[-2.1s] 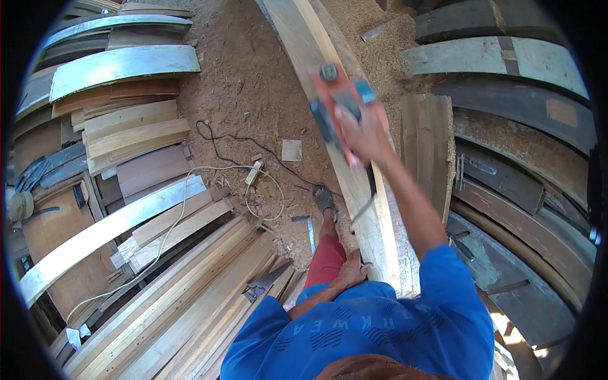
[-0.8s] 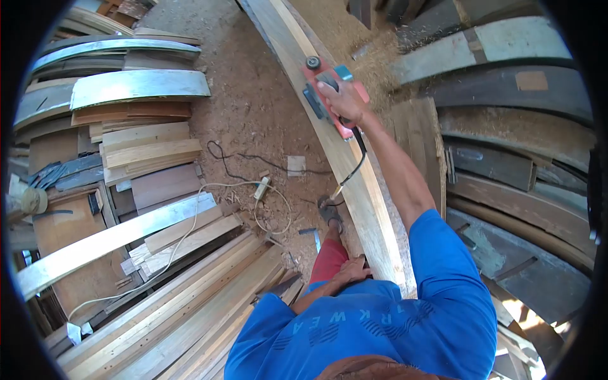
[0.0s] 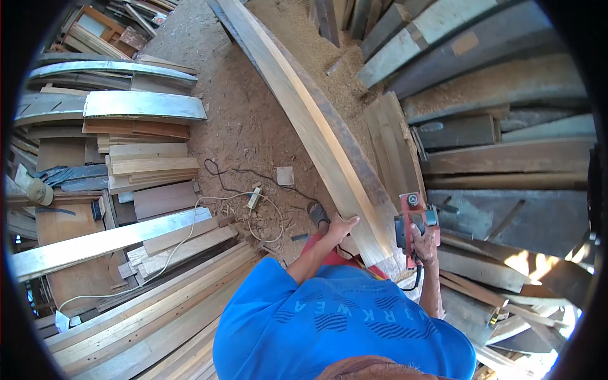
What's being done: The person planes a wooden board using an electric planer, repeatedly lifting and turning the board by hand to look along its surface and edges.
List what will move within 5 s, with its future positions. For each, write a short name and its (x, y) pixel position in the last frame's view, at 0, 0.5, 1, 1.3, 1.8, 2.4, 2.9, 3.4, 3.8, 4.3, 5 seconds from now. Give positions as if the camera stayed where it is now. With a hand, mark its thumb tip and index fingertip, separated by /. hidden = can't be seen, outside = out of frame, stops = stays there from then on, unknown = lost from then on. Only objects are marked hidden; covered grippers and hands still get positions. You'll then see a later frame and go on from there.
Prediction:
red electric planer: (416, 226) (411, 269) (407, 266) (406, 267) (404, 260) stops
long pale wooden board: (313, 128) (309, 159) (272, 170) (264, 157) (238, 147) (234, 169) (231, 148) (234, 110) (234, 89) (239, 70) (248, 24)
left hand: (359, 218)/(347, 214) (342, 241)/(328, 234) (298, 252)/(287, 245) (297, 253)/(286, 243) (261, 254)/(252, 238) (251, 251)/(243, 237) (248, 232)/(239, 219) (246, 166)/(237, 157) (241, 144)/(232, 137) (228, 141)/(226, 156) (226, 79)/(223, 92)
right hand: (412, 225)/(413, 233) (410, 273)/(412, 278) (412, 267)/(410, 275) (412, 257)/(419, 259) (364, 239)/(381, 224) (357, 236)/(374, 223) (356, 235)/(384, 223) (364, 232)/(377, 230) (362, 210)/(370, 217) (353, 148)/(354, 156) (271, 33)/(274, 39)

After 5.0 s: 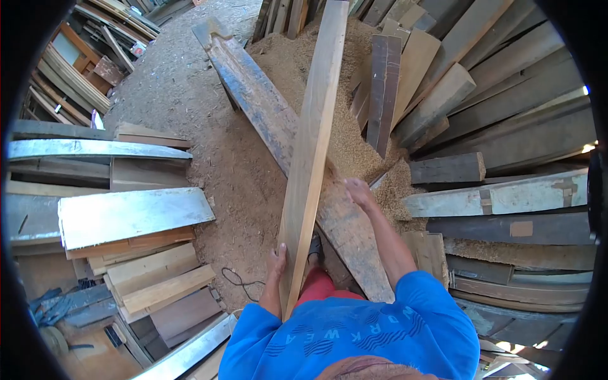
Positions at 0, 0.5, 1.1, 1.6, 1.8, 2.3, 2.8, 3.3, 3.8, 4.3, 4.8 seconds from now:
long pale wooden board: (310, 157) (322, 143) (364, 129) (488, 176) (500, 217) (496, 253) (485, 295) (465, 358) (418, 354) (389, 311) (363, 280)
left hand: (285, 244)/(272, 248) (275, 243)/(279, 249) (279, 244)/(286, 247) (343, 262)/(344, 266) (354, 268)/(352, 273) (356, 233)/(356, 236) (380, 256)/(372, 269) (379, 280)/(373, 282) (365, 269)/(347, 253) (358, 211)/(341, 197) (351, 194)/(338, 181)
right hand: (344, 181)/(346, 188) (318, 157)/(322, 161) (349, 195)/(366, 189) (515, 286)/(516, 230) (513, 329)/(517, 275) (483, 343)/(501, 285) (468, 348)/(481, 306) outside outside/(439, 378) (398, 349)/(401, 342) (379, 325)/(378, 319)

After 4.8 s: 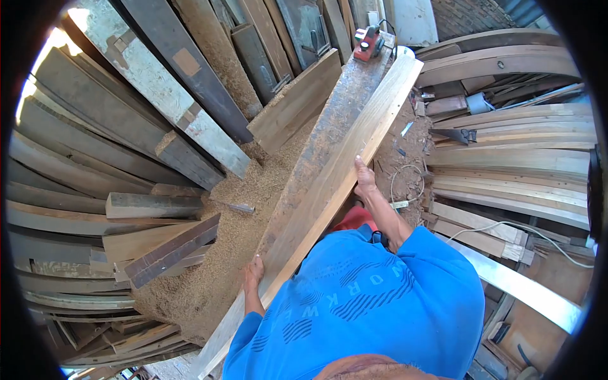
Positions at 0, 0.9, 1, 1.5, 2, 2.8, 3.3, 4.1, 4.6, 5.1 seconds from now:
long pale wooden board: (321, 201) (316, 195) (316, 196) (327, 180) (375, 113) (395, 77) (353, 137) (352, 150) (365, 178) (365, 166)
left hand: (257, 256)/(256, 265) (293, 241)/(285, 225) (292, 241)/(284, 225) (330, 188)/(323, 177) (375, 127)/(366, 116) (394, 88)/(389, 79) (396, 90)/(384, 83) (390, 79)/(393, 90) (416, 109)/(411, 117) (408, 98)/(403, 103)
right hand: (356, 157)/(352, 158) (331, 172)/(335, 179) (337, 172)/(337, 179) (390, 187)/(390, 193) (432, 150)/(429, 153) (421, 71)/(421, 76) (389, 59)/(392, 63) (409, 79)/(392, 80) (418, 105)/(407, 107) (410, 92)/(400, 96)

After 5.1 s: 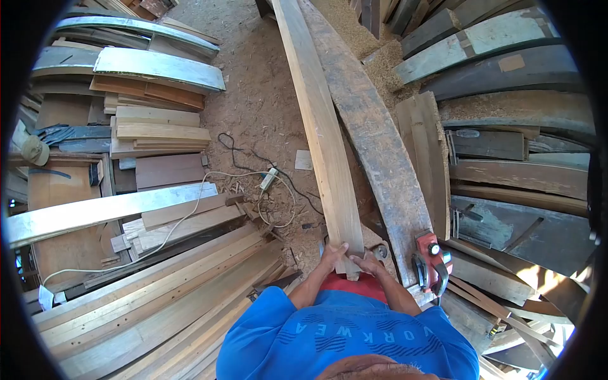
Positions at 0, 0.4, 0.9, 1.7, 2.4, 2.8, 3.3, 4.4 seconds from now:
red electric planer: (431, 264) (431, 264) (431, 264) (431, 264) (430, 272) (429, 255) (429, 256) (419, 238)
long pale wooden board: (323, 138) (325, 133) (338, 131) outside (319, 124) (306, 130) (326, 137) (355, 116)
left hand: (348, 245)/(347, 239) (360, 257)/(357, 249) (367, 302)/(383, 278) unknown
right hand: (350, 258)/(356, 248) (362, 268)/(365, 260) (393, 298)/(388, 286) unknown

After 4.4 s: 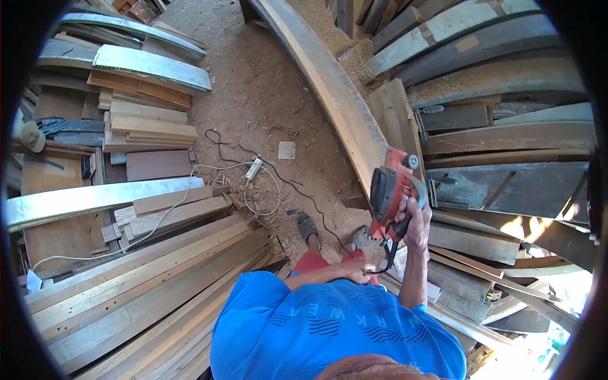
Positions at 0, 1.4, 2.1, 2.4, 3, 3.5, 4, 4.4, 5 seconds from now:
red electric planer: (396, 195) (290, 38) (362, 161) (340, 117) (318, 76) (358, 169) (311, 72) (281, 24) (336, 106)
left hand: (367, 279)/(371, 275) (285, 153)/(281, 156) (299, 186)/(296, 185) (302, 179)/(297, 176) (357, 163)/(344, 161) (363, 205)/(364, 196) (351, 136)/(336, 131) (349, 134)/(327, 127) (353, 153)/(343, 142)
right hand: (411, 199)/(405, 193) (282, 15)/(285, 23) (363, 143)/(364, 137) (340, 94)/(340, 94) (316, 55)/(321, 64) (360, 155)/(360, 152) (304, 48)/(308, 58) (274, 6)/(279, 12) (333, 79)/(332, 78)

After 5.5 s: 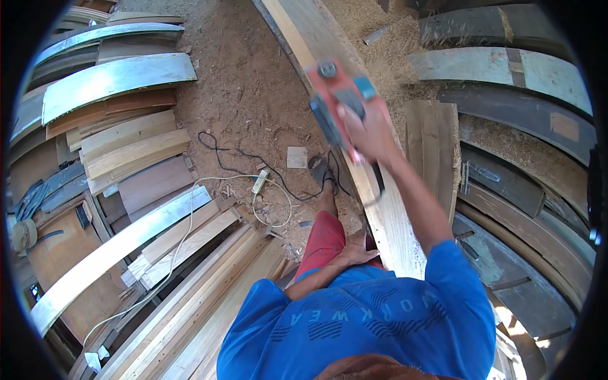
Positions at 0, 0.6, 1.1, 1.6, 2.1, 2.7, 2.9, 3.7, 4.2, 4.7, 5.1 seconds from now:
red electric planer: (342, 106) (361, 146) (366, 194) (275, 29) outside (385, 192) (395, 225) (367, 148) (393, 262) (368, 154) (402, 251)
left hand: (377, 251)/(367, 219) (367, 232)/(362, 217) (343, 203)/(342, 194) (312, 88)/(315, 84) (298, 72)/(292, 68) (316, 105)/(321, 97) (342, 120)/(314, 105) (316, 209)/(317, 208) (333, 223)/(331, 224) (323, 218)/(321, 217) (336, 227)/(330, 223)
right hand: (341, 110)/(342, 108) (367, 158)/(366, 166) (365, 218)/(370, 210) (272, 20)/(285, 39) outside (388, 218)/(396, 191) (394, 255)/(398, 239) (364, 138)/(364, 145) (392, 288)/(397, 271) (358, 149)/(363, 155) (401, 271)/(405, 247)

